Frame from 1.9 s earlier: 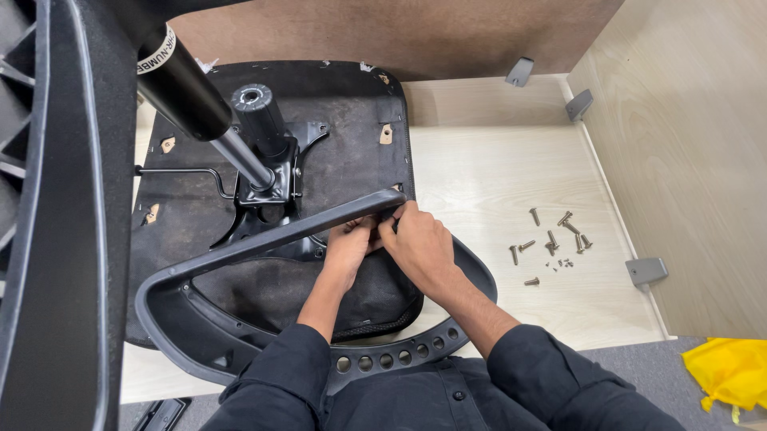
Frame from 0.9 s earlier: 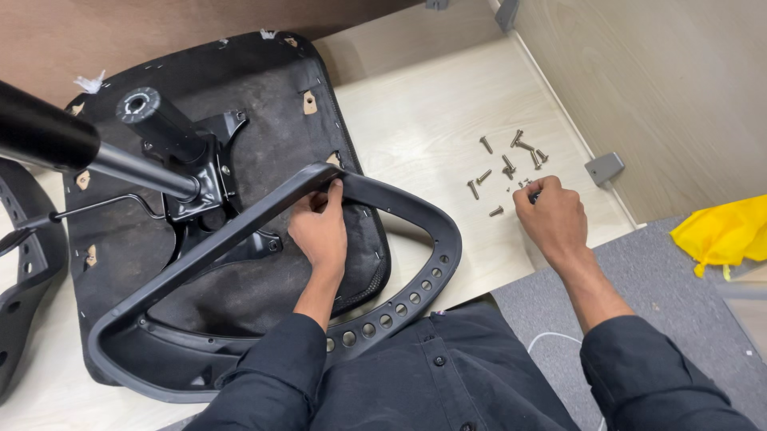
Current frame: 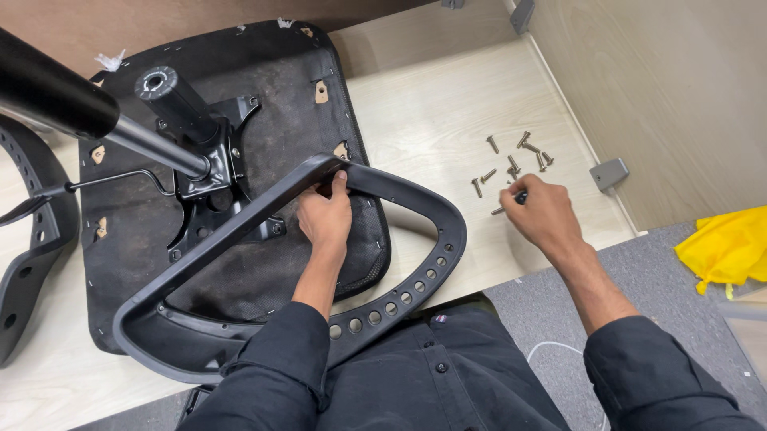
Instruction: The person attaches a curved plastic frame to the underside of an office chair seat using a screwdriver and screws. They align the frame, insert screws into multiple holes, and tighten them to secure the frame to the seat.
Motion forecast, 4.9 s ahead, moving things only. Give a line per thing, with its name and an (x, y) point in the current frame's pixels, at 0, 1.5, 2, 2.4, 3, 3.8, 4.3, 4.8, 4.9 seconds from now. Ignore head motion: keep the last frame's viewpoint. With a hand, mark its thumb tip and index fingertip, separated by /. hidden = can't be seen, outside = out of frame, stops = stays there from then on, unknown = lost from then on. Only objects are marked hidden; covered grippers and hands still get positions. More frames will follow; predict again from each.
curved black plastic armrest frame: (288, 269) outside outside outside outside outside outside outside outside
black-handled screwdriver: (520, 198) outside outside outside (586, 14) (600, 41) (596, 39) (587, 50) (586, 52)
left hand: (340, 172)/(332, 182) outside outside outside outside outside outside outside outside
right hand: (501, 195)/(513, 195) outside outside outside (564, 11)/outside (586, 34)/outside (582, 24)/(603, 5) (569, 45)/(585, 19) (567, 49)/(579, 26)

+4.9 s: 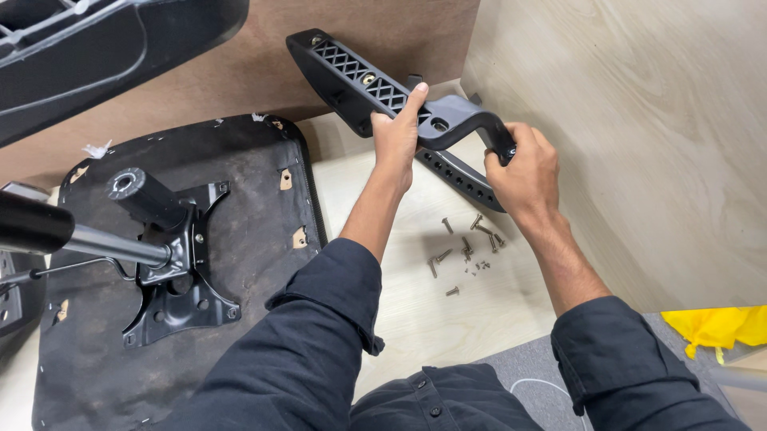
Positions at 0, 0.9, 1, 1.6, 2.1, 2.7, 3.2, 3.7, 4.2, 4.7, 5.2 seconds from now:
curved black plastic armrest frame: (403, 110) (383, 147) (383, 151) (454, 138) (467, 116) (481, 123) (481, 127) (467, 131) stops
black-handled screwdriver: (509, 154) (538, 253) (534, 248) (572, 249) (575, 231) (588, 218) (582, 176) (564, 182) (559, 187) (560, 187) (543, 256)
left hand: (423, 87)/(404, 100) (350, 159)/(343, 161) (343, 161)/(345, 167) (379, 160)/(379, 170) (414, 172)/(409, 169) (445, 176)/(441, 171) (446, 168)/(443, 173) (423, 177)/(395, 165) (419, 186)/(388, 175) (423, 182)/(392, 178) (416, 183)/(392, 177)
right hand: (492, 151)/(501, 133) (494, 174)/(508, 193) (497, 171)/(508, 186) (551, 165)/(557, 170) (555, 158)/(556, 147) (560, 156)/(573, 120) (570, 168)/(589, 134) (555, 177)/(570, 150) (547, 180)/(561, 159) (540, 181)/(560, 161) (540, 181)/(552, 167)

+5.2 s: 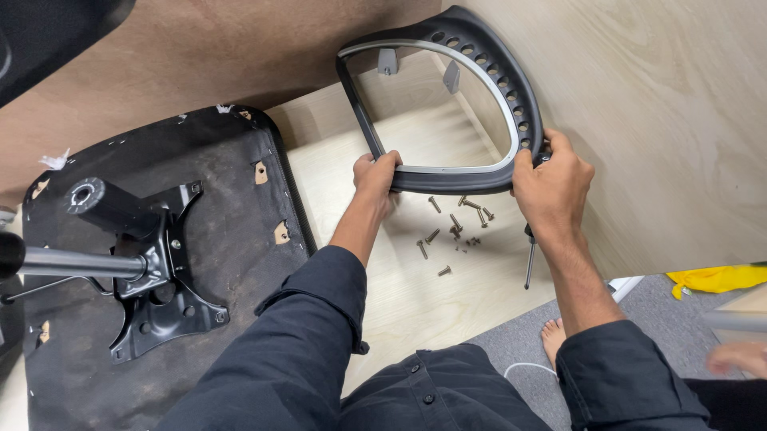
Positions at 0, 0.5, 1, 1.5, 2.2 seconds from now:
curved black plastic armrest frame: (440, 103) (433, 111) (435, 112) (421, 113) (417, 145)
black-handled screwdriver: (532, 230) (522, 233) (533, 240) (538, 172) (328, 287)
left hand: (398, 163)/(374, 158) (388, 159)/(381, 150) (393, 156)/(366, 155) (370, 164)/(341, 163) (185, 297)/(162, 300)
right hand: (525, 151)/(537, 135) (505, 163)/(527, 148) (504, 163)/(532, 150) (508, 151)/(526, 146) (304, 309)/(319, 275)

